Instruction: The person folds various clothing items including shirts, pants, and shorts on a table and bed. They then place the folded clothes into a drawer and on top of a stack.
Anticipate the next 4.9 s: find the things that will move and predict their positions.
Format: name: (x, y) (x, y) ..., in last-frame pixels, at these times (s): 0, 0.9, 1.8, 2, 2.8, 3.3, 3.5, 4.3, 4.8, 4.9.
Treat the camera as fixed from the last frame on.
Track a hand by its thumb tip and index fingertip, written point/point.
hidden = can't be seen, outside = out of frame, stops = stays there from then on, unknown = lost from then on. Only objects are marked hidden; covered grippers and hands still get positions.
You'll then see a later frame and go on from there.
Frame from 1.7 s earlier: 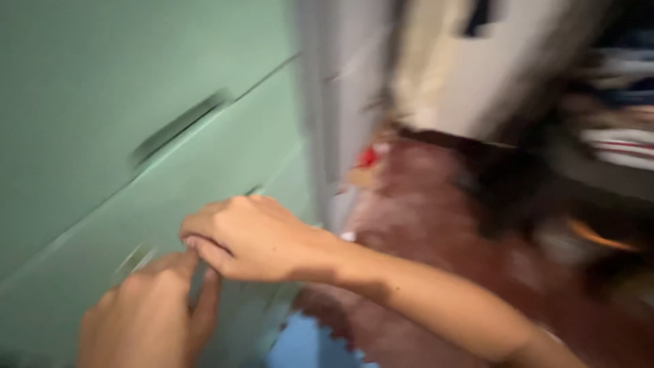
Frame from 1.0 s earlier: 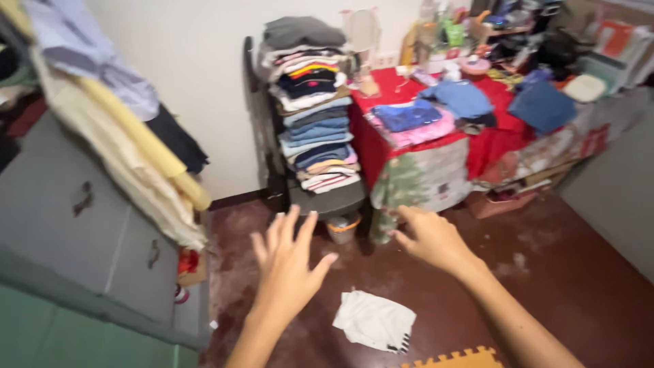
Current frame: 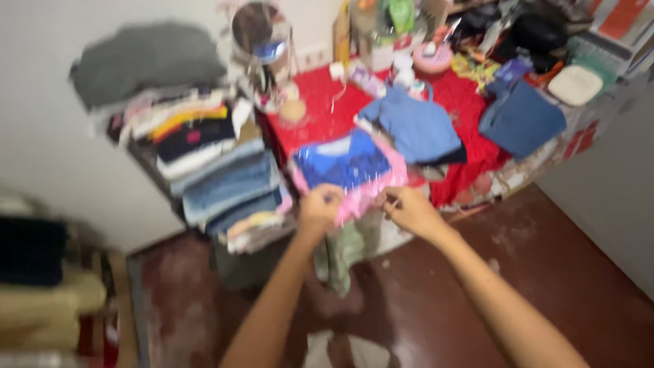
folded denim shorts: (522, 120) (526, 116) (492, 22) (432, 116) (423, 66) (353, 83) (346, 148) (335, 167) stops
light blue folded top: (417, 127) (417, 127) (417, 127) (417, 127) (415, 109) (318, 65) (304, 142) hidden hidden hidden
black folded garment: (450, 156) (450, 156) (450, 156) (450, 156) (450, 156) (450, 156) (450, 156) (255, 89) outside outside
left hand: (338, 193)/(340, 190) (522, 111)/(497, 90) (375, 82)/(384, 89) (382, 117)/(386, 130) (409, 66)/(405, 76) (345, 98)/(316, 97) (342, 151)/(304, 156) (266, 157)/(274, 155) outside outside
right hand: (382, 204)/(381, 207) (544, 136)/(571, 128) (470, 67)/(470, 45) (432, 153)/(427, 124) (434, 59)/(429, 50) (376, 96)/(374, 88) (365, 152)/(370, 128) (270, 107)/(264, 94) outside outside

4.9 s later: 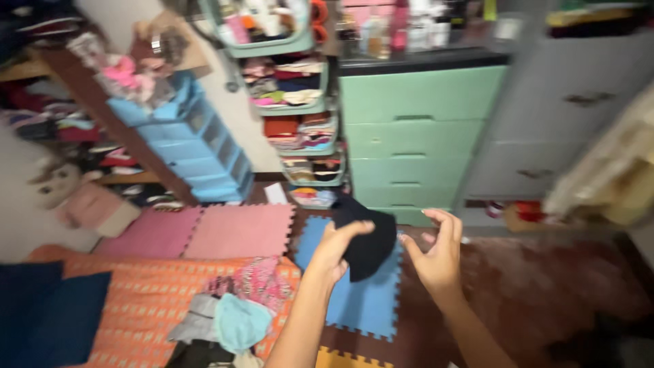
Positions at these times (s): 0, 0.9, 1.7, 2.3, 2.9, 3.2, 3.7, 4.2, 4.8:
black folded garment: (366, 237) (295, 138) (299, 72) hidden hidden hidden hidden hidden hidden
left hand: (369, 228)/(370, 218) (288, 138)/(280, 129) (301, 69)/(301, 63) (302, 83)/(301, 71) (300, 80)/(299, 60) (333, 109)/(329, 108) (529, 270)/(511, 264) outside outside
right hand: (400, 235)/(424, 209) (304, 136)/(304, 136) (306, 69)/(312, 71) (306, 51)/(304, 52) (310, 63)/(313, 60) (349, 113)/(348, 112) (553, 305)/(543, 315) outside outside

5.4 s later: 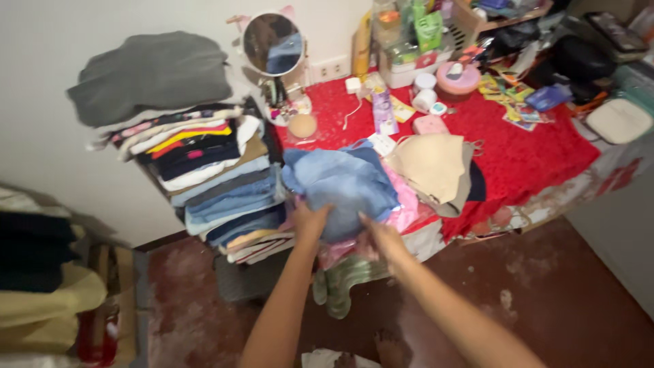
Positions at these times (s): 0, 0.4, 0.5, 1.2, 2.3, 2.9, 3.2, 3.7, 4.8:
folded denim shorts: (342, 190) (347, 177) (347, 163) (347, 132) (347, 181) stops
light blue folded top: (292, 178) (298, 176) (361, 185) (370, 163) (307, 166) (330, 135) hidden hidden hidden
beige folded bras: (433, 170) (433, 170) (433, 170) (433, 170) (433, 170) (423, 159) (437, 127) (570, 66) (517, 106)
left hand: (332, 204)/(305, 197) (339, 173)/(344, 171) (334, 160)/(343, 157) (334, 137)/(341, 130) (345, 200)/(345, 196) (393, 175)/(370, 151) (430, 184)/(432, 182) (466, 177)/(432, 184) (440, 181)/(432, 177)
right hand: (360, 212)/(358, 234) (382, 212)/(372, 216) (380, 209)/(369, 216) (387, 218)/(389, 235) (436, 192)/(432, 196) (425, 150)/(459, 154) (454, 115)/(452, 111) (611, 49)/(601, 44) (551, 99)/(543, 94)

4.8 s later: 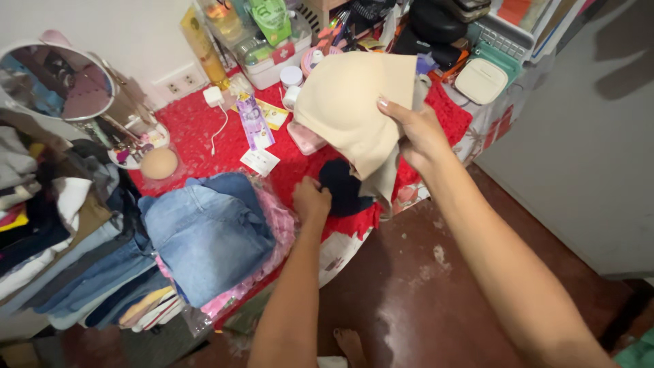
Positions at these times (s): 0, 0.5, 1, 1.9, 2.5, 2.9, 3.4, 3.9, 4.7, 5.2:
folded denim shorts: (207, 235) (207, 235) (207, 235) (207, 235) (207, 235) (207, 235) (207, 235) (207, 235) (219, 220) (193, 198)
beige folded bras: (358, 110) (286, 56) (130, 150) outside outside outside stops
navy folded bra: (345, 187) (338, 180) (120, 247) outside stops
royal blue shirt in plastic wrap: (191, 247) (191, 247) (191, 247) (191, 247) (191, 247) (191, 247) (191, 247) (191, 247) (177, 250) (154, 226)
pink shirt in plastic wrap: (261, 266) (261, 266) (261, 266) (261, 266) (261, 266) (261, 266) (261, 266) (261, 266) (259, 259) (233, 237)
left hand: (326, 191)/(317, 188) (311, 167)/(321, 155) (74, 176)/(79, 150) outside outside outside outside (158, 338)/(167, 321) (188, 238)/(188, 253) (173, 223)/(146, 245)
right hand: (381, 103)/(378, 93) (341, 64)/(325, 49) (160, 136)/(163, 136) outside outside outside (104, 330)/(67, 245) (258, 316)/(258, 258) (256, 202)/(266, 210) (253, 187)/(256, 176)

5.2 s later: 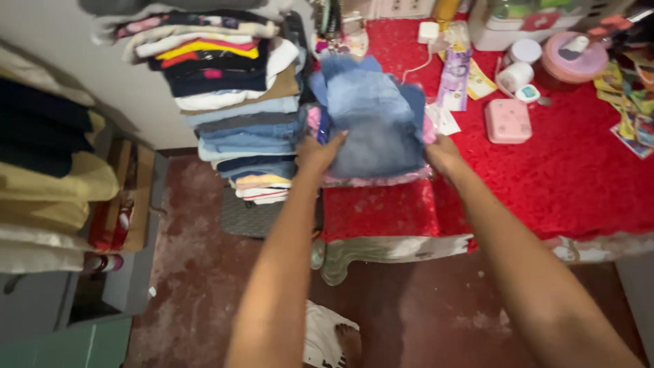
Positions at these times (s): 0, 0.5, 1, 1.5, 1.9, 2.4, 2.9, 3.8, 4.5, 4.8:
royal blue shirt in plastic wrap: (325, 128) (316, 165) hidden hidden hidden hidden hidden hidden hidden hidden
pink shirt in plastic wrap: (376, 178) (370, 196) stops
left hand: (349, 135)/(310, 139) (253, 134)/(169, 87) outside unknown
right hand: (424, 145)/(428, 135) (327, 131)/(343, 52) (92, 330)/outside unknown

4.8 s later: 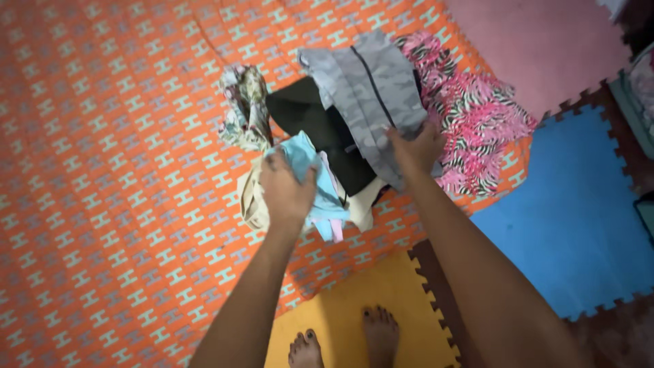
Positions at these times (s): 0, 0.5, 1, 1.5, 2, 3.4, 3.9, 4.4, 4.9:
pink zebra-print garment: (472, 118) (472, 118) (472, 118) (472, 118) (472, 118) (472, 118) (472, 118) (472, 118) (444, 115)
left hand: (313, 167)/(280, 149) (343, 175)/(342, 182) (314, 104)/(333, 114) unknown
right hand: (392, 132)/(427, 125) (377, 88)/(377, 88) unknown

